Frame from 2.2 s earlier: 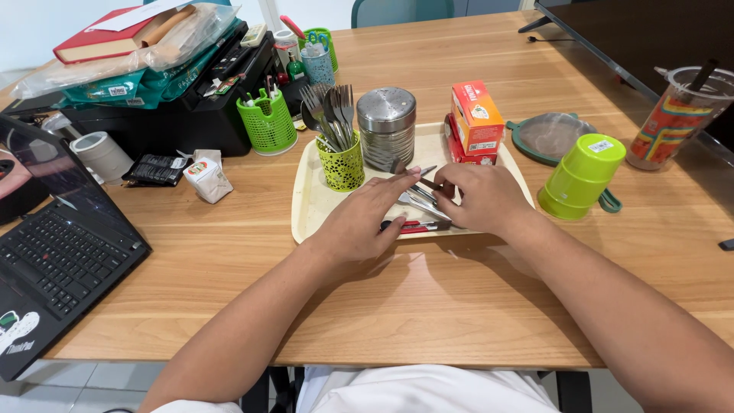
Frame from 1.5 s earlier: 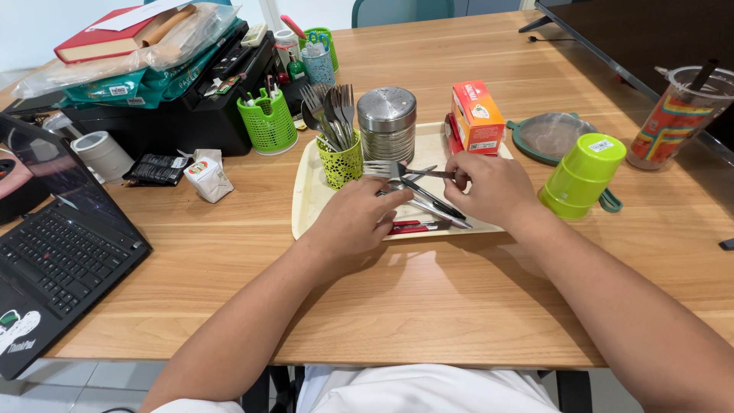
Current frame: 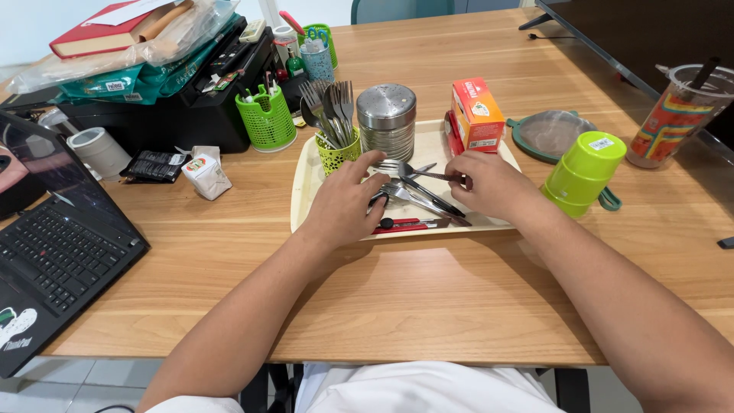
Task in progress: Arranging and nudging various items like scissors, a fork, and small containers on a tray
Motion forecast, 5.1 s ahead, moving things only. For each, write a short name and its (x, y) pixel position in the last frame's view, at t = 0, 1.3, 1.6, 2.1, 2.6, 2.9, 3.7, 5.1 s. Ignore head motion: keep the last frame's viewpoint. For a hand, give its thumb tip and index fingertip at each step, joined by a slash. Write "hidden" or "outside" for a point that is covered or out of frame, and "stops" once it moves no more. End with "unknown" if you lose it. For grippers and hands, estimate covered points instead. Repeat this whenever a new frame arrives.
steel fork with patterned handle: (422, 173) (430, 189) stops
left hand: (381, 199)/(385, 180) (372, 190)/(374, 182) (374, 191)/(375, 182) (374, 187)/(372, 185) (376, 186)/(369, 189) (371, 189)/(373, 186) (360, 183)/(365, 179) (325, 132)/(319, 107)
right hand: (454, 186)/(449, 176) (462, 200)/(458, 189) (462, 200)/(456, 188) (464, 193)/(461, 183) (464, 188)/(458, 181) (455, 189)/(451, 178) (454, 188)/(451, 179) (449, 193)/(451, 187)

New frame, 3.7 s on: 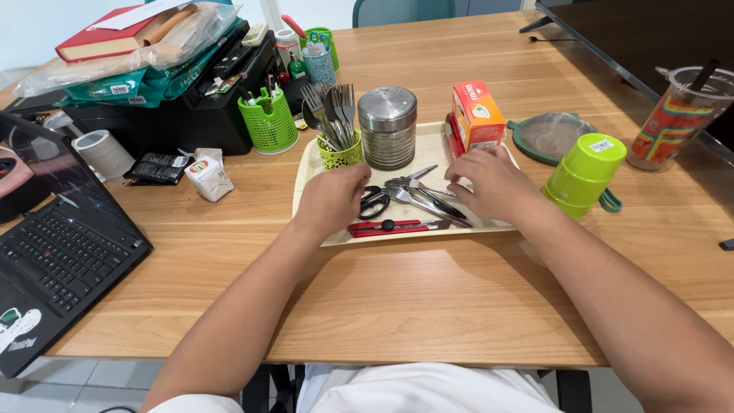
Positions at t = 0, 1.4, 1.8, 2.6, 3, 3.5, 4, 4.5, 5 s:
steel fork: hidden hidden (331, 125) (390, 151) (423, 173) (422, 175) (420, 172) (410, 162) (407, 157)
left hand: (361, 185)/(365, 180) (326, 134)/(321, 109) (322, 132)/(326, 110) (378, 194)/(397, 148) (386, 201)/(412, 167) (377, 199)/(408, 165) (373, 201)/(403, 159) (394, 202)/(412, 175) (397, 206)/(414, 162)
right hand: (454, 189)/(452, 180) (450, 195)/(452, 189) (450, 194)/(453, 189) (440, 178)/(437, 170) (439, 185)/(429, 177) (436, 207)/(428, 205) (437, 206)/(430, 203) (436, 191)/(428, 189) (429, 190)/(425, 180)

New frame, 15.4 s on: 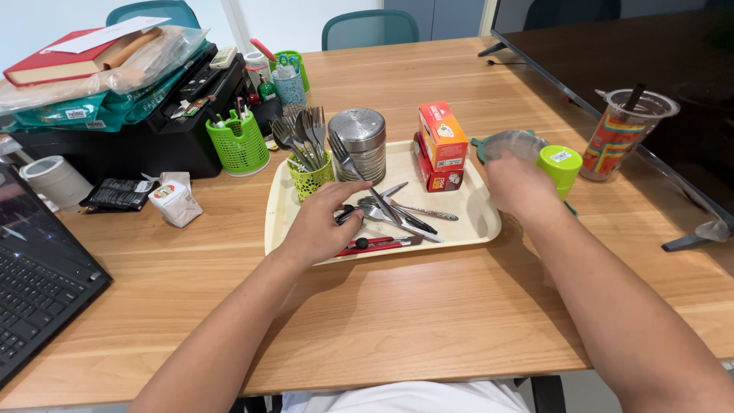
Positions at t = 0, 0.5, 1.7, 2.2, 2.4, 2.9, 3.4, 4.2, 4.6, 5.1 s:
steel fork: (366, 182) (366, 181) (371, 184) (381, 186) (390, 192) (414, 184) (428, 192) (425, 199) (429, 204) (429, 207)
left hand: (357, 213)/(372, 185) (357, 213)/(372, 185) (362, 217)/(373, 181) (374, 233)/(390, 189) (378, 236)/(395, 190) (376, 238)/(391, 211) (363, 215)/(355, 219) (345, 209)/(339, 209) (346, 210)/(332, 216) (344, 212)/(338, 208)
right hand: (500, 183)/(498, 187) (488, 180)/(487, 174) (443, 205)/(446, 205) (413, 209)/(409, 204) (412, 212)/(400, 209) (423, 206)/(422, 200) (443, 206)/(445, 198) (443, 208)/(443, 205) (439, 211)/(441, 209) (437, 212)/(441, 210)

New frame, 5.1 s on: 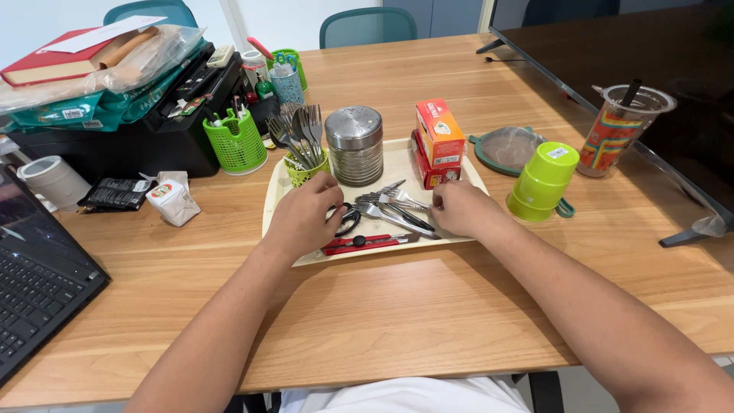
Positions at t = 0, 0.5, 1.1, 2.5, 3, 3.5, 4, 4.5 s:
steel fork: hidden hidden hidden (307, 135) (305, 132) (374, 181) stops
left hand: (341, 211)/(336, 206) (342, 207)/(329, 210) (328, 186)/(325, 174) (321, 152)/(313, 145) (317, 161)/(320, 133) (367, 196)/(379, 175) stops
right hand: (434, 210)/(438, 208) (433, 199)/(428, 196) (429, 196)/(424, 183) (435, 195)/(431, 190) (432, 192)/(429, 188) (419, 206)/(418, 202) (419, 276)/(422, 272) (412, 261)/(411, 260)

